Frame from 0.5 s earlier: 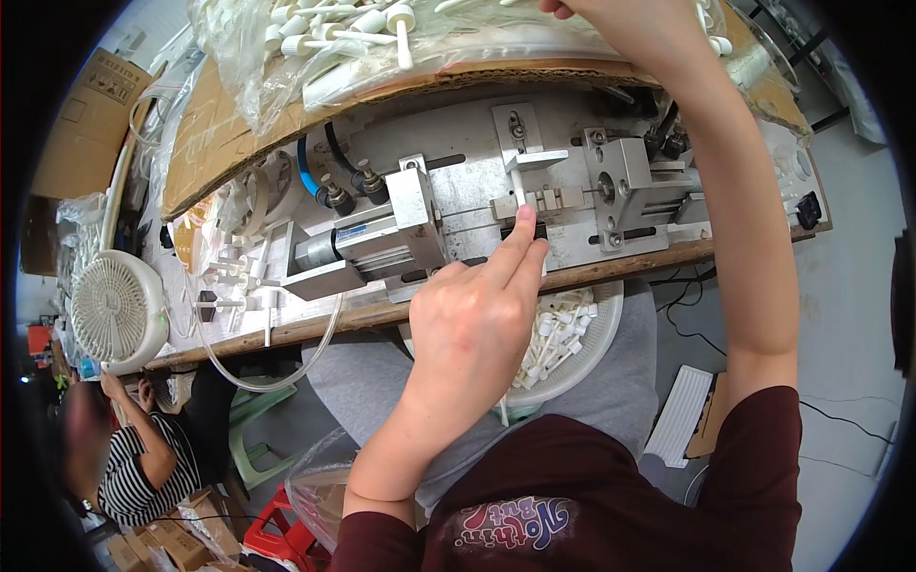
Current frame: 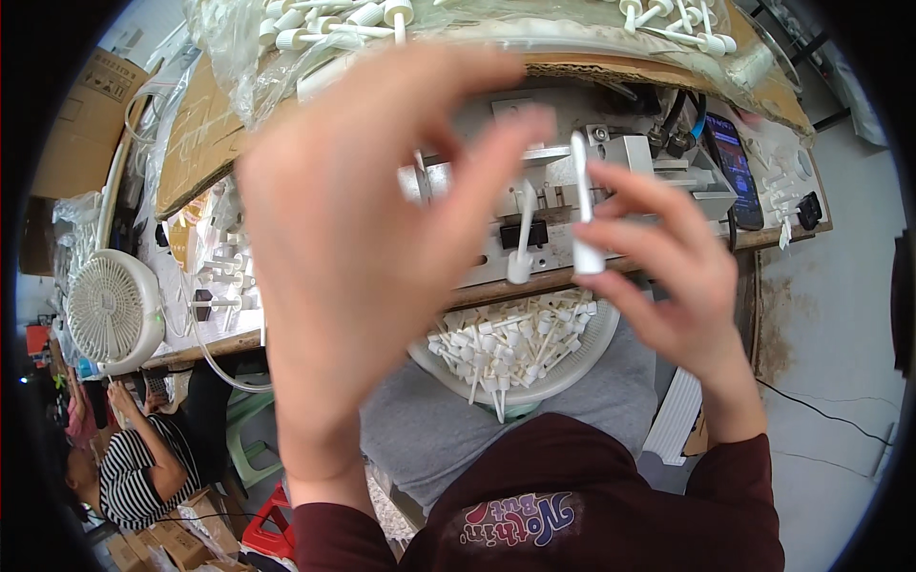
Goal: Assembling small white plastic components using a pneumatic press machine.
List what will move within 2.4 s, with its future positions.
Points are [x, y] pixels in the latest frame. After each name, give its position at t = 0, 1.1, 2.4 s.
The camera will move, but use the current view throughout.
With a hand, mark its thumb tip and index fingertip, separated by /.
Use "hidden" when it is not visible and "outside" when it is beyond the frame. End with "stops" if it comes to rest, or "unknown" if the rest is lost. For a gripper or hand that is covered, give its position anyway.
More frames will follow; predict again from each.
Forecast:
white plastic stem with cylindrical cap: [584, 207] [518, 230] [538, 237]
left hand: [495, 134]/[505, 69] outside [432, 249]/[443, 190]
right hand: [593, 268]/[585, 219] [538, 282]/[544, 264] [545, 296]/[548, 269]

